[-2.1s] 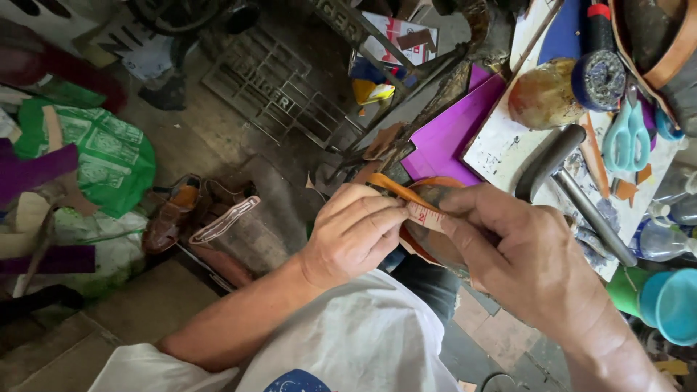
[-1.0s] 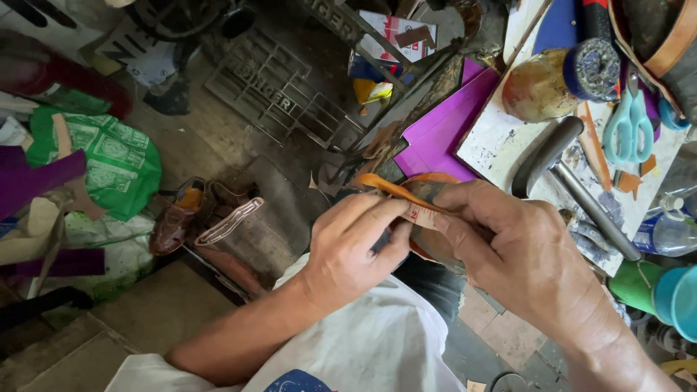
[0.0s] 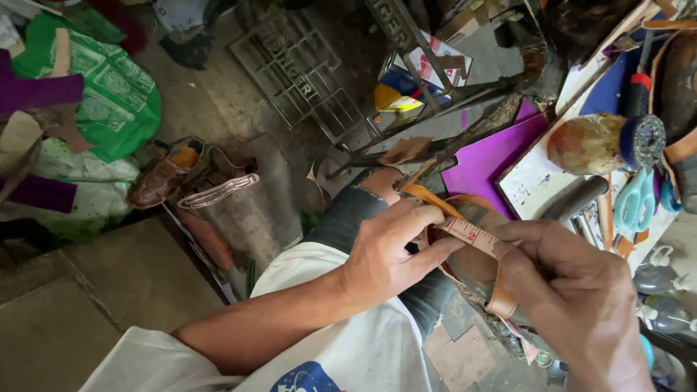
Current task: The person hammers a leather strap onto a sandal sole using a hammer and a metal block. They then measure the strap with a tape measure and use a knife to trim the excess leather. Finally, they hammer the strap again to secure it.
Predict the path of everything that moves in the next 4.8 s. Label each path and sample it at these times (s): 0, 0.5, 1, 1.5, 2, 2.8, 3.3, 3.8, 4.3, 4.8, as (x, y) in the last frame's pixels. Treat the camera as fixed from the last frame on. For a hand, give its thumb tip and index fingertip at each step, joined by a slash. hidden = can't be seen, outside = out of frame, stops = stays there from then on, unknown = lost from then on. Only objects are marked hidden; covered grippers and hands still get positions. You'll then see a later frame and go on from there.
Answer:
white tape measure with red numbers: (470, 234) (450, 222) (465, 229) (485, 240) (494, 257) (488, 252) (488, 253) (480, 248) stops
orange-strapped sandal on a shoe last: (492, 272) (474, 257) (472, 259) (511, 267) (526, 267) (513, 252) (505, 248) (499, 243) stops
left hand: (461, 240)/(446, 223) (456, 241)/(447, 206) (458, 240)/(440, 223) (457, 234)/(445, 218) (458, 243)/(447, 218) (457, 237)/(448, 215) stops
right hand: (502, 251)/(490, 229) (471, 246)/(458, 217) (473, 242)/(467, 214) (534, 264)/(521, 242) (556, 300)/(556, 293) (507, 279)/(527, 258) (495, 285)/(527, 250) (490, 277)/(521, 251) (480, 273)/(516, 250) (510, 282)/(515, 262)

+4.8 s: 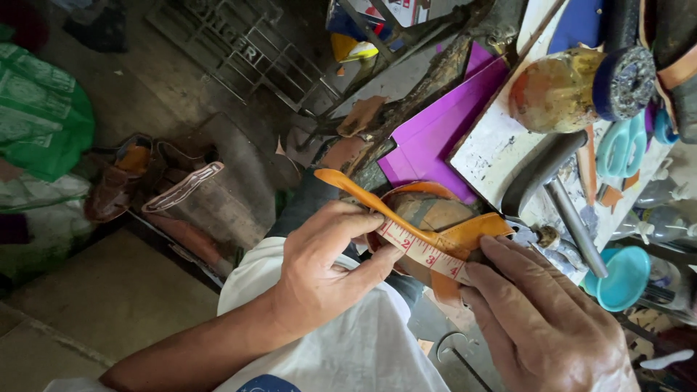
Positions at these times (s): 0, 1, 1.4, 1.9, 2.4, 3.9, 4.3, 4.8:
white tape measure with red numbers: (425, 254) (426, 252) (423, 249) (423, 249) (424, 251) (424, 249) (423, 255) (444, 316)
orange-strapped sandal on a shoe last: (452, 244) (458, 245) (452, 241) (453, 243) (455, 243) (453, 241) (457, 244) (476, 264)
left hand: (401, 241)/(382, 222) (430, 269)/(382, 222) (430, 269)/(377, 225) (433, 271)/(376, 223) (433, 269)/(379, 222) (432, 271)/(377, 221) (433, 269)/(376, 220) (439, 303)/(451, 248)
right hand: (468, 291)/(472, 267) (442, 291)/(469, 287) (473, 310)/(465, 281) (477, 305)/(477, 278) (469, 308)/(464, 276) (465, 306)/(460, 283) (465, 286)/(465, 288) (468, 326)/(483, 334)

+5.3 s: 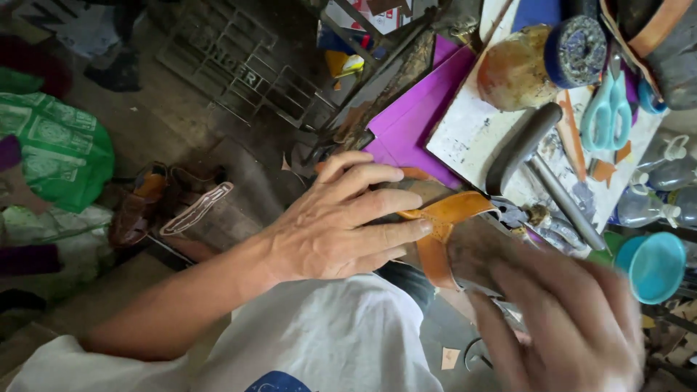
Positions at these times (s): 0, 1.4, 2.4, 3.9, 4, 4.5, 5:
orange-strapped sandal on a shoe last: (457, 237) (448, 231) (452, 233) (458, 240) (462, 242) (461, 249) (456, 255)
left hand: (406, 249)/(426, 227) (415, 234)/(420, 228) (409, 218)/(417, 204) (420, 268)/(429, 237) (424, 265)/(428, 239) (410, 259)/(420, 243) (425, 281)/(414, 239)
right hand: (472, 288)/(493, 272) (425, 266)/(433, 232) (427, 267)/(436, 237) (538, 266)/(545, 219) (612, 234)/(613, 205) (635, 245)/(636, 235) (571, 309)/(551, 301)

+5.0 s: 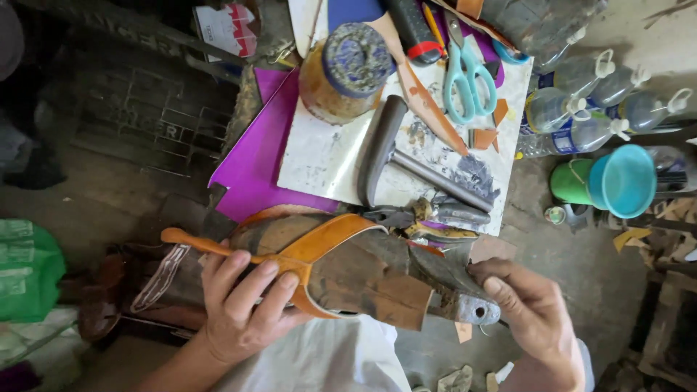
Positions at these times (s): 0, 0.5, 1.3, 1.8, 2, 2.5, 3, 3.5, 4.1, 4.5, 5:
large purple card sheet: (259, 150) (259, 150) (259, 150) (259, 150) (259, 150) (259, 150) (259, 150) (277, 174) (294, 159) (272, 98) (277, 93)
pliers with worn yellow handles: (419, 223) (419, 223) (419, 223) (419, 223) (467, 209) (504, 220) (481, 34) (467, 39) stops
stained white board: (397, 125) (397, 123) (441, 109) (429, 116) stops
left hand: (331, 306)/(290, 276) (323, 296)/(289, 276) (328, 303)/(292, 275) (338, 301)/(290, 272) (338, 303)/(289, 271) (325, 310)/(292, 272) (335, 299)/(293, 267) (321, 312)/(297, 272) (313, 296)/(291, 275) (307, 306)/(291, 275) (307, 311)/(290, 277)
right hand: (491, 281)/(477, 276) (498, 198)/(489, 216) (536, 161)/(530, 173) (510, 214)/(544, 166) (493, 235)/(489, 176) (529, 216)/(526, 211) (531, 32)/(518, 15) (273, 133)/(258, 142) (299, 102)/(261, 112) (283, 16)/(263, 28) (299, 28)/(298, 28)

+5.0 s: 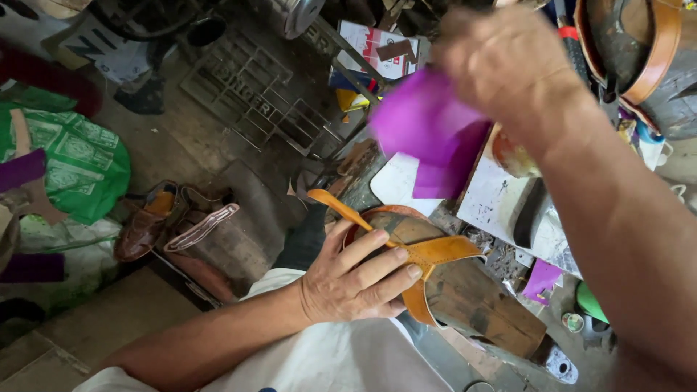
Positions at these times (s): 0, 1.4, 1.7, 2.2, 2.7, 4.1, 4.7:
orange-strapped sandal on a shoe last: (457, 281) (460, 282) (459, 282) (459, 280) (462, 277) (439, 280) (428, 274)
large purple card sheet: (427, 118) (439, 98) (439, 85) (436, 63) (157, 174) stops
left hand: (409, 306)/(415, 271) (416, 298)/(419, 269) (418, 296)/(417, 268) (417, 302)/(416, 268) (415, 301)/(419, 267) (408, 288)/(424, 271) (407, 283)/(420, 270)
right hand: (485, 79)/(482, 78) (410, 192)/(384, 163) (395, 158)/(392, 164) (426, 112)/(418, 117) (430, 204)/(450, 225) (430, 260)/(421, 252) (413, 258)/(413, 252)

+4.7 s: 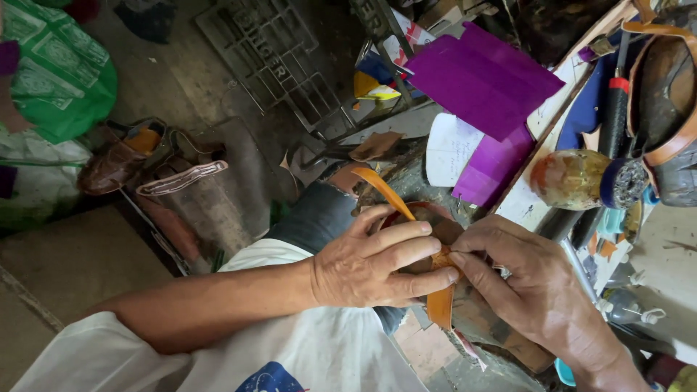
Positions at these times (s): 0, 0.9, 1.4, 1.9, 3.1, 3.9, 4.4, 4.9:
orange-strapped sandal on a shoe last: (463, 278) (468, 281) (467, 287) (468, 292) (462, 289) (460, 291) (454, 286) (452, 285)
left hand: (431, 281)/(454, 271) (436, 296)/(442, 272) (430, 299)/(449, 272) (427, 294)/(451, 271) (425, 303)/(446, 272) (412, 313)/(420, 257) (393, 264)/(383, 241) (386, 250)/(383, 242)
right hand: (456, 258)/(453, 253) (449, 261)/(436, 250) (450, 266)/(455, 271) (459, 276)/(449, 257) (451, 301)/(445, 270) (453, 305)/(454, 273) stops

